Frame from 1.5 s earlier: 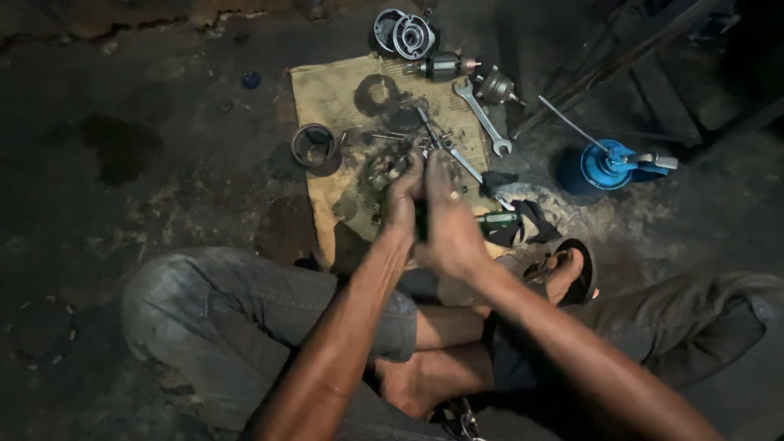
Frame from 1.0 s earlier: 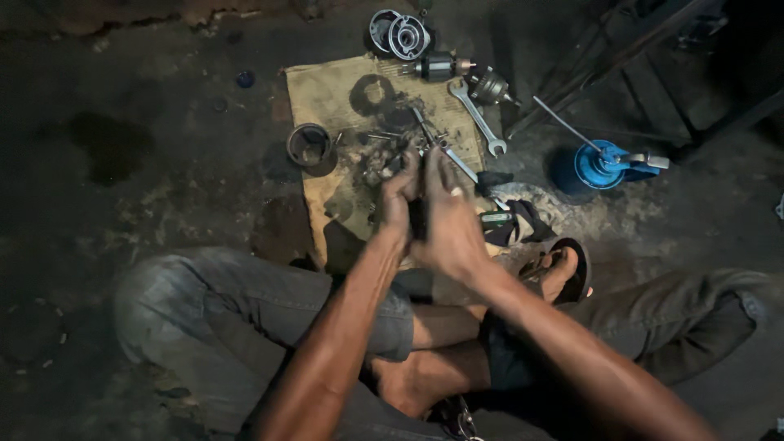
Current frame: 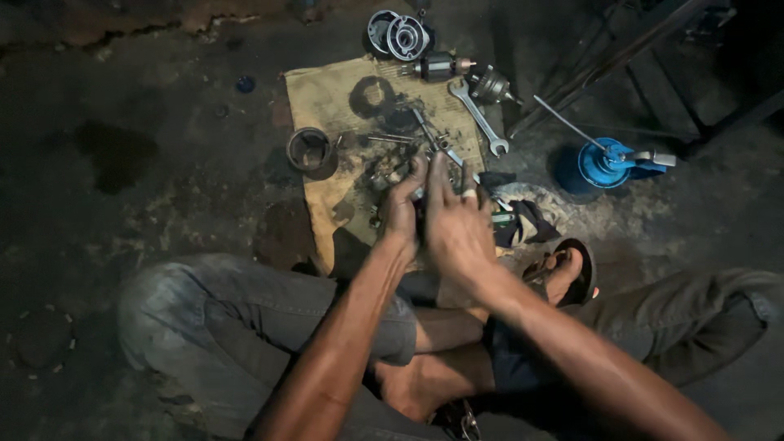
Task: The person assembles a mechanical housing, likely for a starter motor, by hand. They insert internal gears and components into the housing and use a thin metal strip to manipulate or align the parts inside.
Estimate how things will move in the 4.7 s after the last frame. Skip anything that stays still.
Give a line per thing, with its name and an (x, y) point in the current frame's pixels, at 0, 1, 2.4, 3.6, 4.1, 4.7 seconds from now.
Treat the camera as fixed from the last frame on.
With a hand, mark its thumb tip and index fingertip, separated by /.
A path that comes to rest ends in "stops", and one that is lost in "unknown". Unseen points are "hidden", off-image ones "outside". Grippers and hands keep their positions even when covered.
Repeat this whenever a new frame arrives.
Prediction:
metal starter motor housing: (418, 200) (400, 175) (373, 170) (397, 183) (390, 186) (391, 182)
dirty grey and black rag: (527, 214) hidden (502, 186) (404, 174) (424, 192) (426, 187)
dark piece of sandpaper: (421, 216) (462, 161) hidden hidden hidden hidden
left hand: (419, 163)/(440, 160) (366, 155)/(422, 164) (334, 142)/(379, 135) (386, 164)/(403, 163) (368, 156)/(391, 143) (371, 170)/(396, 142)
right hand: (434, 230)/(449, 152) (469, 149)/(462, 135) (492, 203)/(517, 189) (405, 205)/(405, 198) (424, 186)/(429, 167) (428, 176)/(416, 161)

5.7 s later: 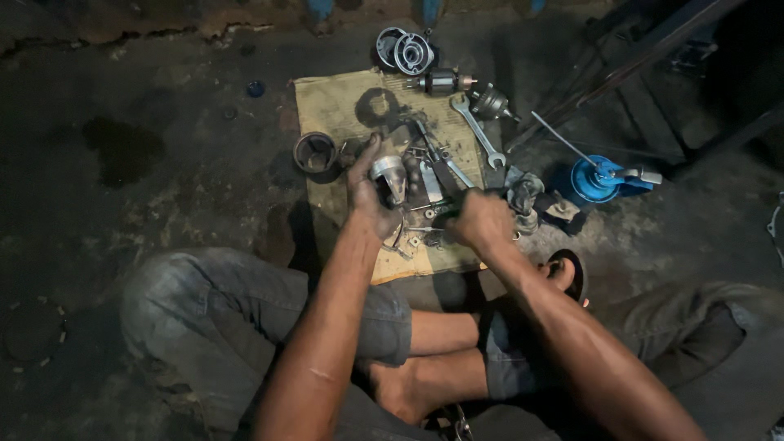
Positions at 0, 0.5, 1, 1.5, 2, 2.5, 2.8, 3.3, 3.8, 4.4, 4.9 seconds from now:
metal starter motor housing: (390, 173) (399, 169) (408, 183) (406, 184) (411, 185) (411, 190) (410, 185) (411, 186) (401, 179) (387, 175) (388, 176)
green-handled screwdriver: (451, 211) (459, 177) (439, 158) (443, 166) (445, 167) (447, 173) (448, 177) (449, 181) (470, 162) hidden hidden
thin flat metal strip: (432, 186) (432, 186) (432, 186) (432, 186) (432, 186) (432, 186) (432, 186) (432, 186) (432, 186) (432, 186) (448, 161)
left hand: (375, 137)/(403, 145) (384, 140)/(412, 152) (405, 157)/(417, 164) (404, 160)/(414, 166) (411, 167)/(426, 174) (413, 167)/(424, 175) (410, 165)/(421, 167) (413, 168)/(422, 170) (403, 158)/(414, 171) (383, 152)/(394, 164) (379, 151)/(390, 162)
right hand: (447, 226)/(472, 210) (465, 202)/(483, 186) (427, 168)/(436, 147) (420, 185)/(437, 167) (425, 184)/(440, 172) (430, 190)/(444, 179) (425, 195)/(438, 185) (430, 196)/(444, 187) (454, 177)/(464, 166) (448, 212)/(455, 208) (453, 167)/(462, 158)

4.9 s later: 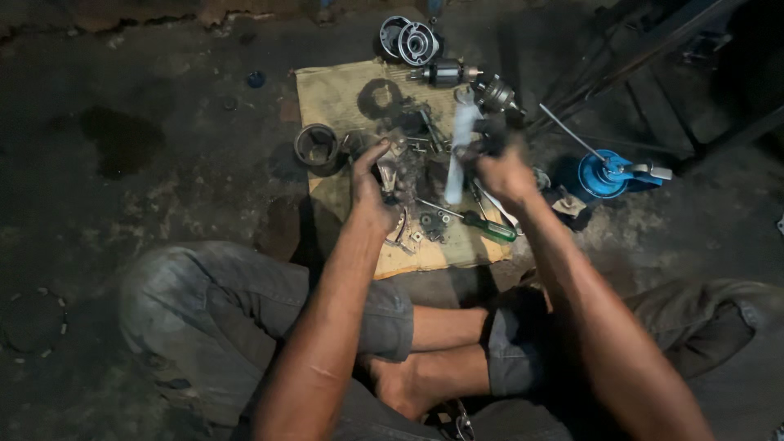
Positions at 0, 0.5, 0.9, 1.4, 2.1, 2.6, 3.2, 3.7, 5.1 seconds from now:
metal starter motor housing: (392, 167) (391, 170) (408, 177) (407, 177) (406, 177) (406, 179) (397, 168) (393, 161) (396, 161)
thin flat metal strip: (459, 149) (483, 147) (459, 136) (447, 136) (438, 146) (444, 146) (436, 150) (460, 141) (462, 138)
left hand: (383, 141)/(394, 152) (385, 144)/(396, 153) (408, 149)/(418, 161) (407, 155)/(420, 158) (416, 159)/(427, 163) (424, 153)/(432, 164) (413, 154)/(424, 158) (411, 161)/(409, 158) (410, 153)/(410, 153)
right hand: (459, 158)/(468, 149) (483, 143)/(484, 145) (435, 160)/(435, 156) (421, 182)/(423, 175) (430, 181)/(429, 174) (429, 183)/(430, 176) (421, 192)/(423, 184) (425, 183)/(425, 178) (434, 173)/(436, 178)

